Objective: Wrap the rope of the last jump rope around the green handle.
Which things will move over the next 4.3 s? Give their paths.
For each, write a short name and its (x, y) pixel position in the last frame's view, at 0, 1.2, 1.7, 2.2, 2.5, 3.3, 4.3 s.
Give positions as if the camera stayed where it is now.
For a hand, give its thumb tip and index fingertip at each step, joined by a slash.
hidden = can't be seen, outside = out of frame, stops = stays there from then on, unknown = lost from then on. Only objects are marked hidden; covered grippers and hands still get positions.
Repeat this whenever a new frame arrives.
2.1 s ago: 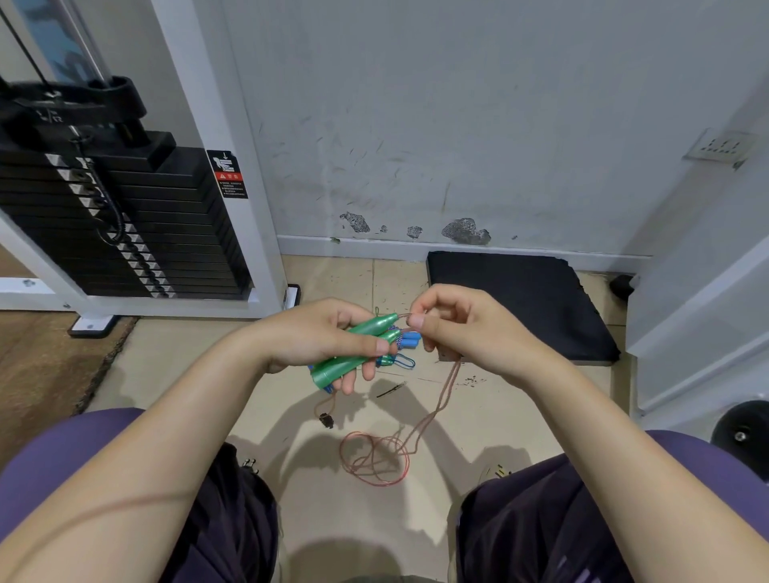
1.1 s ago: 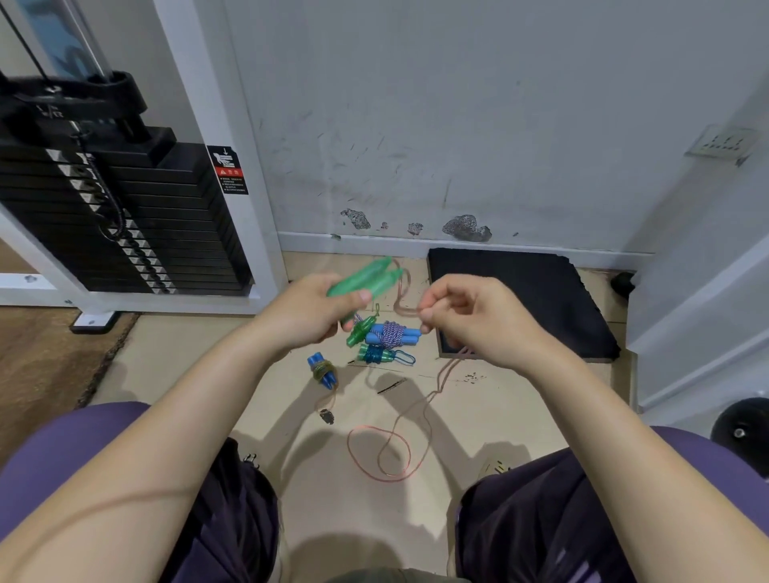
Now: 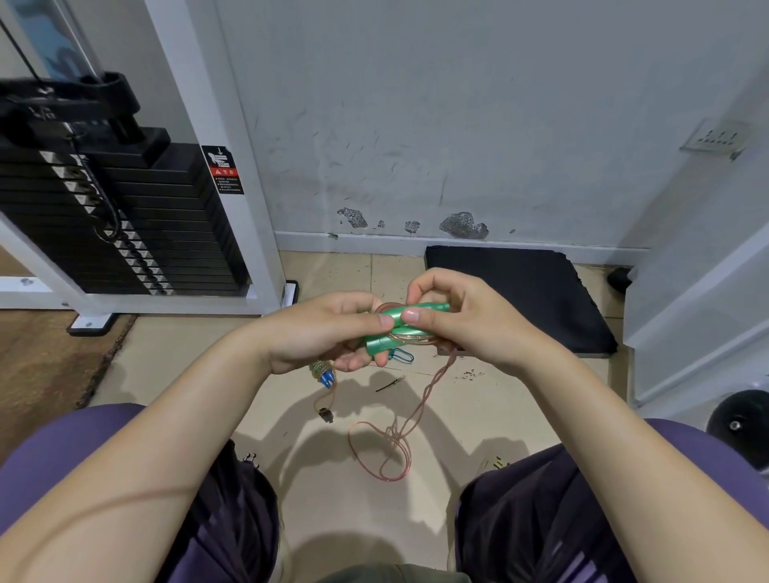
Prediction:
green-handled jump rope with red cord: (402, 327) (367, 259) (403, 340) (400, 333) (402, 311) (368, 289) (388, 333)
left hand: (393, 323)/(394, 331) (363, 267)/(355, 273) (409, 340)/(405, 350) (403, 333)/(392, 343) (394, 311)/(395, 328) (371, 283)/(364, 298) (397, 324)/(377, 354)
right hand: (401, 314)/(409, 307) (385, 316)/(386, 334) (400, 302)/(405, 316) (394, 301)/(403, 316) (402, 307)/(404, 305) (386, 296)/(407, 323) (391, 298)/(408, 302)

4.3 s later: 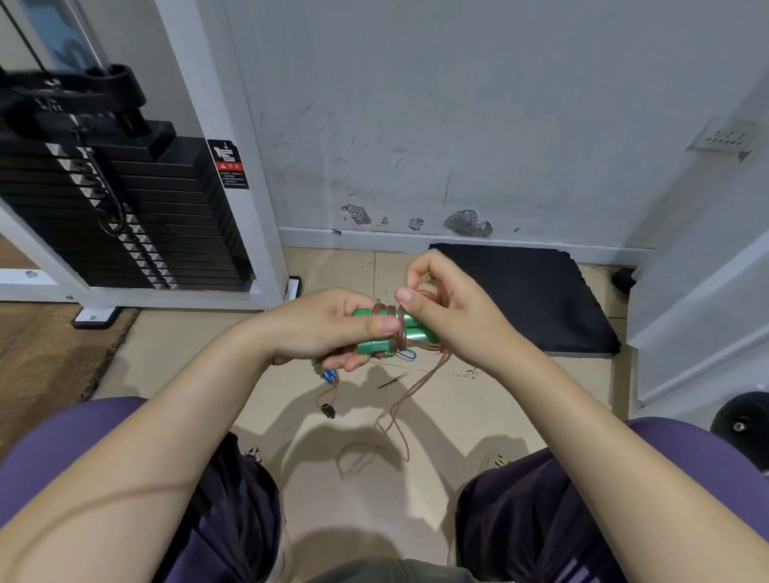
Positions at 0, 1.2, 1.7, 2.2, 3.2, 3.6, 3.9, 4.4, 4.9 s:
green-handled jump rope with red cord: (394, 329) (376, 289) (397, 339) (395, 281) (390, 322) (403, 329) (406, 315) (355, 251) (404, 322)
left hand: (404, 320)/(383, 350) (390, 287)/(373, 315) (401, 334)/(382, 355) (393, 273)/(404, 293) (391, 313)/(372, 330) (405, 325)/(395, 338) (403, 308)/(397, 322) (347, 242)/(351, 262) (404, 307)/(388, 328)
right hand: (398, 294)/(415, 298) (404, 288)/(408, 303) (393, 314)/(428, 309) (410, 276)/(393, 276) (404, 290)/(411, 304) (401, 296)/(407, 297) (410, 276)/(420, 297) (392, 298)/(391, 317) (411, 285)/(414, 296)

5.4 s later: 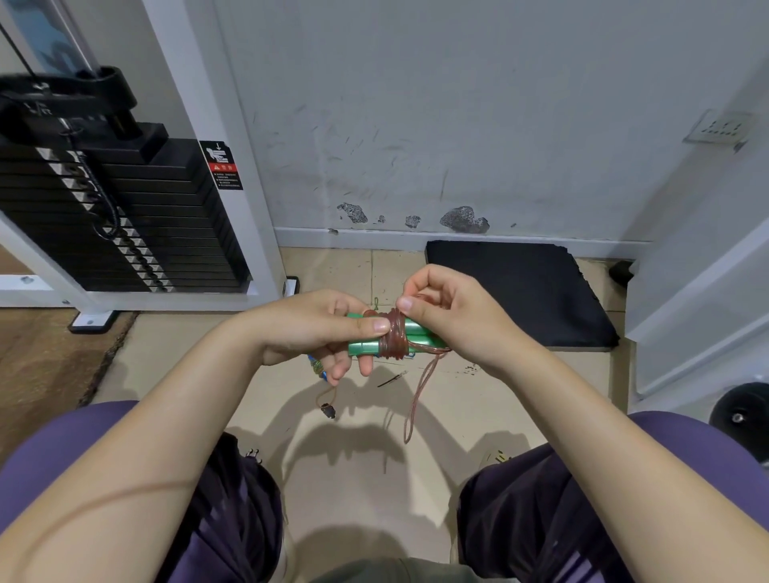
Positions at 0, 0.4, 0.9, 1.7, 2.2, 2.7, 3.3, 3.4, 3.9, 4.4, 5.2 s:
green-handled jump rope with red cord: (394, 335) (392, 342) (377, 286) (386, 335) (388, 330) (386, 317) (354, 273) (355, 276) (379, 331) (386, 343) (353, 286)
left hand: (393, 322)/(389, 344) (407, 328)/(399, 351) (380, 279)/(391, 249) (399, 335)/(403, 331) (407, 328)/(402, 323) (405, 312)/(409, 266) (357, 257)/(362, 248) (354, 256)/(357, 249) (396, 323)/(398, 307) (413, 349)/(411, 334) (365, 279)/(361, 263)
right hand: (395, 301)/(405, 303) (394, 306)/(413, 298) (418, 257)/(388, 268) (393, 305)/(408, 313) (391, 303)/(419, 298) (401, 289)/(421, 294) (399, 305)/(391, 311) (392, 305)/(393, 325) (401, 307)/(404, 310) (399, 322)/(403, 317) (378, 330)/(384, 331)

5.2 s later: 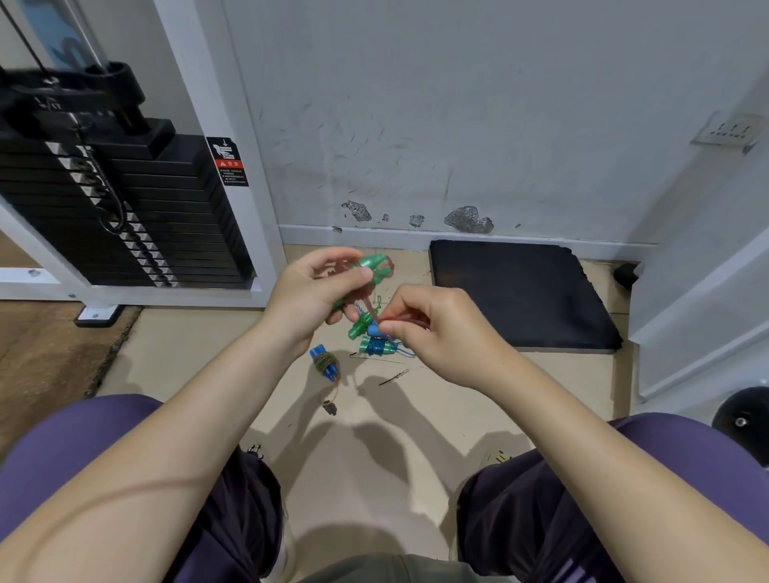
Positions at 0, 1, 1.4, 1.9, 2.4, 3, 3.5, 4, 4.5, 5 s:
green-handled jump rope with red cord: (357, 282) (388, 347) (385, 337) (380, 314) (364, 307) (362, 304) (367, 306) (373, 318) stops
left hand: (369, 276)/(365, 260) (414, 333)/(417, 332) (403, 364)/(408, 336) (402, 327)/(411, 290) (384, 326)/(394, 300) (381, 324)/(389, 297) (386, 324)/(394, 296) (394, 336)/(405, 308) (394, 348)/(406, 316) (395, 345)/(407, 311)
right hand: (381, 327)/(387, 328) (400, 312)/(406, 310) (396, 319)/(419, 312) (419, 303)/(408, 305) (432, 291)/(429, 309) (427, 303)/(420, 318) (434, 333)/(417, 326) (421, 318)/(417, 317) (418, 323)/(415, 321) (413, 327)/(424, 325)

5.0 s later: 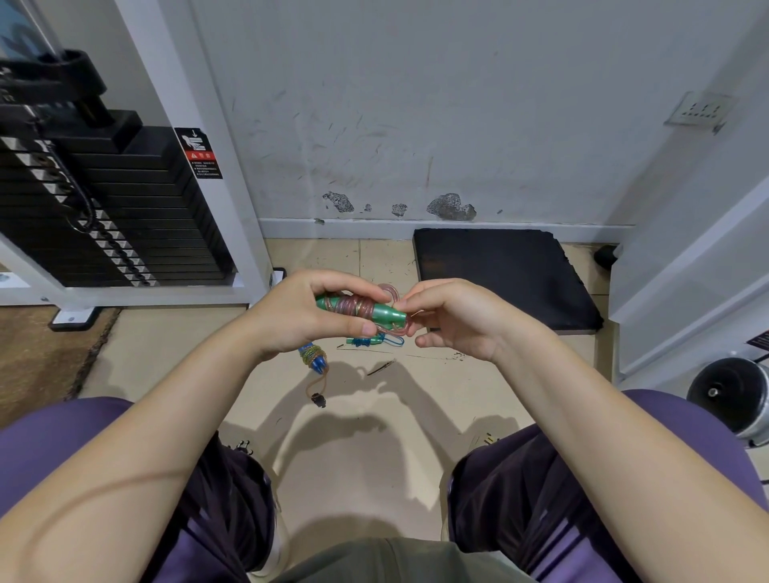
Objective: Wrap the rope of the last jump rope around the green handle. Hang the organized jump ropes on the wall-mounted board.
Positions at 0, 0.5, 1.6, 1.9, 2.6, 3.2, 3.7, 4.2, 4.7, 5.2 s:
green-handled jump rope with red cord: (354, 308) (357, 304) (353, 301) (353, 306) (351, 310) (362, 369) (347, 339) (324, 330) (322, 346) (334, 319)
green-handled jump rope with blue cord: (365, 340) (365, 340) (365, 340) (365, 340) (365, 340) (365, 340) (365, 340) (365, 340) (357, 316) (353, 288)
blue-handled jump rope with yellow-orange cord: (312, 356) (312, 356) (312, 356) (312, 356) (312, 356) (312, 356) (311, 341) (311, 335) (310, 332) (321, 302)
left hand: (374, 332)/(385, 298) (380, 327)/(387, 294) (369, 292)/(372, 275) (369, 291)/(371, 279) (374, 299)/(371, 281) (395, 302)/(401, 308) (396, 283)/(381, 306) (343, 302)/(331, 327) (331, 336)/(328, 342) (339, 307)/(337, 305)
right hand: (392, 314)/(403, 311) (396, 303)/(401, 315) (390, 304)/(400, 276) (392, 301)/(393, 294) (403, 280)/(402, 282) (389, 266)/(388, 270) (421, 223)/(418, 226) (370, 289)/(371, 287) (381, 337)/(392, 338) (365, 311)/(369, 311)

